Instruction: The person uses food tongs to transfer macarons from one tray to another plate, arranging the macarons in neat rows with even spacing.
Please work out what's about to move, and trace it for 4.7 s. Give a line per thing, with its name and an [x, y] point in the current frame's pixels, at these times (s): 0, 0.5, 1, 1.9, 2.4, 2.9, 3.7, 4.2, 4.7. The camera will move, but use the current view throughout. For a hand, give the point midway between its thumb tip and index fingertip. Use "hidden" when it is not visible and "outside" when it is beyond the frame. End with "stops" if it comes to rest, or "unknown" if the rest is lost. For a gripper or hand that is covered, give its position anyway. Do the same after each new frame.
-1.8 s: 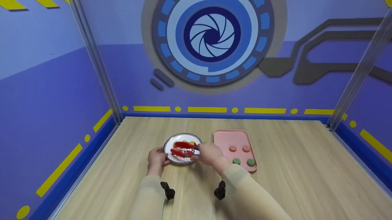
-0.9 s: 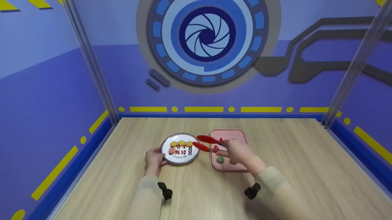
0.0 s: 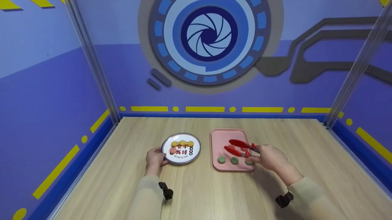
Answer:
red-tipped food tongs: [250, 150] [250, 150] [250, 150] [237, 145] [222, 145] [207, 148] [200, 150] [199, 150] [208, 146]
pink macaron: [231, 147] [231, 147] [231, 146] [217, 142] [203, 143] [189, 146] [182, 148] stops
right hand: [253, 160] [254, 160] [254, 159] [241, 154] [225, 154] [211, 156] [204, 158] [204, 158] [213, 156]

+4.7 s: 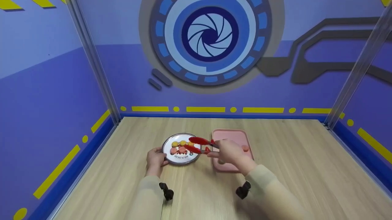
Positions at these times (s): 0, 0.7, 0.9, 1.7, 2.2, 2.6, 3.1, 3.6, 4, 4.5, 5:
red-tipped food tongs: [209, 147] [243, 146] [252, 146] [264, 149] [264, 149] [263, 148] [252, 146] [235, 144] [222, 146] [212, 148] [209, 149]
pink macaron: [245, 148] [245, 148] [245, 148] [245, 148] [244, 147] [244, 147] [232, 143] [214, 143] [203, 145] [193, 147] [191, 148]
right hand: [214, 156] [247, 155] [255, 155] [268, 158] [267, 157] [265, 157] [255, 153] [239, 152] [226, 154] [216, 156] [214, 157]

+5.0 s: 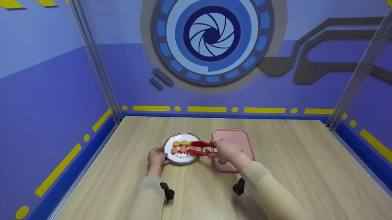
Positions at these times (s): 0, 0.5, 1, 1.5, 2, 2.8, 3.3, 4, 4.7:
red-tipped food tongs: [209, 149] [211, 148] [223, 149] [240, 157] [247, 160] [246, 161] [244, 158] [222, 153] [201, 154]
green macaron: [222, 161] [222, 161] [222, 161] [222, 161] [222, 161] [222, 160] [221, 156] [199, 151] [180, 154]
right hand: [214, 157] [215, 157] [225, 159] [243, 164] [250, 167] [250, 169] [248, 165] [226, 161] [205, 161]

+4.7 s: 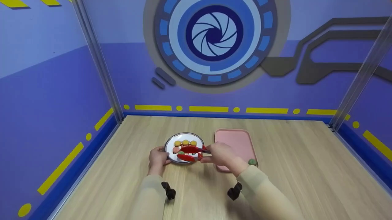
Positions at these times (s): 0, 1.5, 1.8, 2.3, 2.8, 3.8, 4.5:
red-tipped food tongs: [203, 154] [197, 155] [204, 149] [223, 149] [246, 157] [261, 163] [256, 159]
green macaron: [238, 162] [238, 162] hidden hidden hidden [238, 160] [232, 156]
right hand: [206, 161] [201, 160] [207, 157] [225, 158] [249, 165] [265, 172] [260, 168]

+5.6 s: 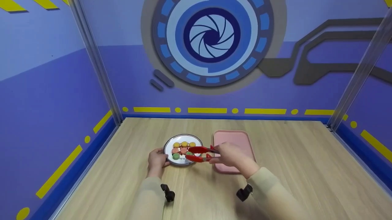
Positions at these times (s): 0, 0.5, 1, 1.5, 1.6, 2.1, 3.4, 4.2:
red-tipped food tongs: [210, 154] [203, 156] [203, 156] [209, 153] [213, 153] [237, 155] [271, 163] [269, 162]
right hand: [215, 162] [208, 163] [208, 163] [214, 162] [217, 161] [240, 162] [274, 172] [272, 171]

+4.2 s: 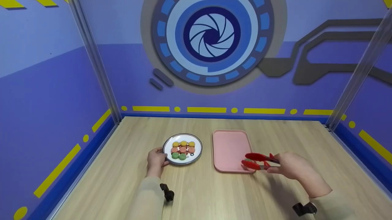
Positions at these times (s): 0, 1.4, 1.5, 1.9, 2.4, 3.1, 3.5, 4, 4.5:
red-tipped food tongs: [268, 162] [213, 152] [210, 153] [209, 153] [209, 154] [221, 151] [242, 149] [278, 146] [285, 152]
green macaron: [247, 160] [194, 152] [191, 153] [190, 155] stops
right hand: [271, 171] [218, 160] [216, 161] [214, 161] [215, 161] [223, 160] [243, 155] [276, 154] [284, 159]

